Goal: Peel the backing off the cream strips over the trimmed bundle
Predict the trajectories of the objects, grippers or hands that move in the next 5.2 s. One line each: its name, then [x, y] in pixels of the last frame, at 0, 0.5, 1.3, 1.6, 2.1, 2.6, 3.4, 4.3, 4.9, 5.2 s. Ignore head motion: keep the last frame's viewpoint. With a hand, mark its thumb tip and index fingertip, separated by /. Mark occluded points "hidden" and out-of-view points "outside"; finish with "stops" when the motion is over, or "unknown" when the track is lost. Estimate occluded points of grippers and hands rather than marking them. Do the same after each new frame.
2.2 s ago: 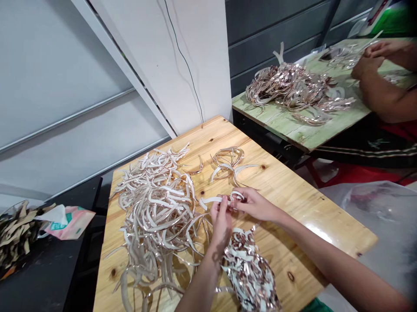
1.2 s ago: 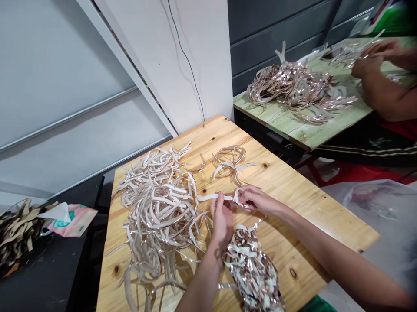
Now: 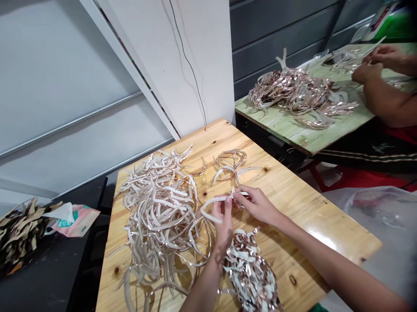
cream strip with metallic backing: [207, 205] [207, 214] [205, 220] [197, 225] [139, 265] [108, 265] hidden hidden hidden hidden
cream strip with metallic backing: [202, 171] [202, 171] [202, 171] [202, 171] [202, 171] [202, 171] hidden [227, 198] [229, 211] [237, 217]
right hand: [234, 195]/[235, 202] [229, 194]/[232, 205] [244, 234]/[236, 241] [254, 243]/[239, 237] [260, 261]/[235, 237] [248, 266]/[231, 228] unknown

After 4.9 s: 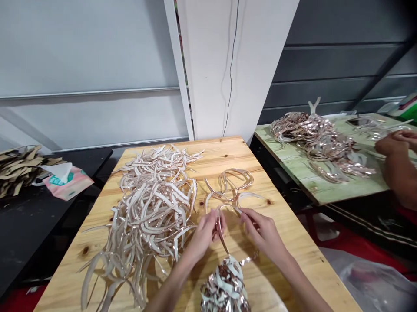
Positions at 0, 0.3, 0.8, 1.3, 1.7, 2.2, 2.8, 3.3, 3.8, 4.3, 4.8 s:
cream strip with metallic backing: [220, 230] [225, 239] [227, 237] [229, 213] [230, 204] [213, 229] [232, 255] [232, 256] [232, 254] [233, 253] [211, 212]
left hand: [218, 209]/[225, 226] [230, 219]/[234, 219] [227, 218]/[233, 214] [228, 221]/[228, 234] [212, 219]/[229, 227] unknown
right hand: [243, 217]/[237, 211] [230, 227]/[224, 229] [233, 223]/[228, 218] [240, 225]/[239, 208] [248, 213]/[242, 212] [233, 223]/[230, 229] [237, 220]/[233, 223] [237, 219]/[237, 226] [238, 218]/[239, 226] [238, 218]/[239, 225] [237, 229]/[237, 235]

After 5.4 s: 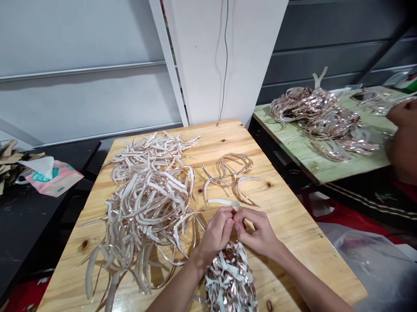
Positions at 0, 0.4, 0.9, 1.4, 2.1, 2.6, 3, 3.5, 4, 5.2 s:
cream strip with metallic backing: [228, 204] [232, 209] [231, 209] [226, 204] [231, 210] [228, 215] [230, 214] [229, 207] [221, 214] [222, 224]
left hand: [230, 222]/[236, 221] [225, 214]/[233, 212] [219, 208]/[227, 208] [231, 209]/[236, 212] [222, 205]/[228, 213] [232, 212]/[237, 226] [230, 209]/[234, 221] [226, 203]/[230, 212] [219, 213]/[228, 216] [227, 212]/[234, 224]
right hand: [237, 225]/[238, 230] [240, 218]/[243, 223] [245, 206]/[244, 214] [235, 211]/[237, 220] [249, 204]/[255, 216] [246, 210]/[252, 222] [257, 201]/[264, 212] [279, 193]/[283, 202] [235, 210]/[240, 218] [249, 203]/[252, 215]

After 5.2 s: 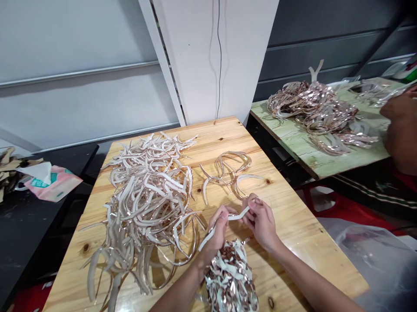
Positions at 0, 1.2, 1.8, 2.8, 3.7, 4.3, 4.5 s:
cream strip with metallic backing: [220, 223] [223, 224] [222, 222] [224, 230] [215, 227] [210, 228] [208, 229]
left hand: [225, 210]/[233, 223] [245, 220]/[248, 226] [244, 218]/[249, 228] [244, 219]/[244, 228] [229, 212]/[229, 212] [235, 221]/[238, 220] [237, 225]/[239, 223]
right hand: [247, 200]/[251, 213] [252, 205]/[258, 216] [259, 194]/[265, 207] [276, 188]/[283, 199] [234, 211]/[234, 209] [238, 214]/[238, 209] [238, 218]/[236, 213]

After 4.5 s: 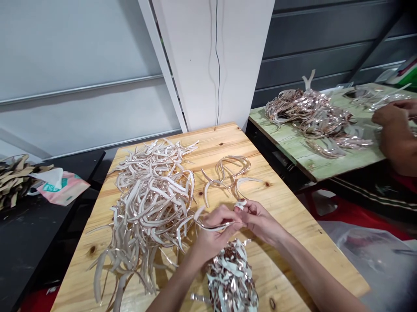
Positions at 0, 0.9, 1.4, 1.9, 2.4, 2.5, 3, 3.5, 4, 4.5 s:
cream strip with metallic backing: [210, 228] [180, 215] hidden hidden hidden hidden hidden hidden hidden hidden
cream strip with metallic backing: [237, 183] [237, 183] [237, 183] [235, 183] [246, 184] [242, 185] [238, 192] [242, 200] [256, 192] [260, 192]
left hand: [237, 224]/[238, 222] [143, 205]/[174, 222] [118, 181]/[136, 209] [232, 207]/[232, 225] [222, 205]/[224, 221] [223, 206]/[225, 222] [238, 211]/[237, 214] [234, 210]/[236, 218] [230, 207]/[232, 217] [229, 207]/[231, 218]
right hand: [237, 218]/[236, 213] [228, 241]/[241, 251] [246, 197]/[241, 211] [255, 181]/[253, 183] [264, 183]/[261, 178] [264, 186]/[261, 179] [255, 198]/[255, 192] [268, 185]/[267, 181] [296, 175]/[298, 175] [300, 176]/[301, 178]

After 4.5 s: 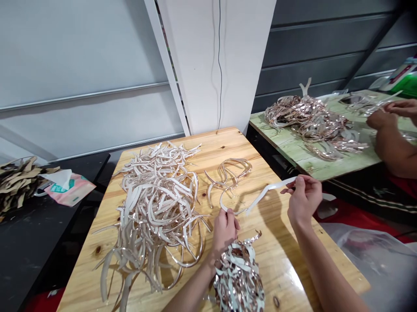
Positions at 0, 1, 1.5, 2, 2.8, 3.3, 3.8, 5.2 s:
cream strip with metallic backing: [262, 192] [227, 208] [220, 210] [238, 203] [228, 201] [231, 217] [233, 212] [247, 205]
left hand: [233, 207]/[234, 218] [227, 206]/[228, 212] [234, 209]/[236, 218] [231, 208]/[233, 216] [229, 207]/[229, 215] [234, 209]/[235, 216] [234, 208]/[233, 215] [246, 224]/[245, 214]
right hand: [300, 176]/[302, 178] [239, 204]/[244, 213] [242, 204]/[236, 206] [243, 198]/[242, 203] [249, 195]/[247, 195] [240, 206]/[239, 210] [240, 212]/[241, 218] [266, 197]/[270, 207]

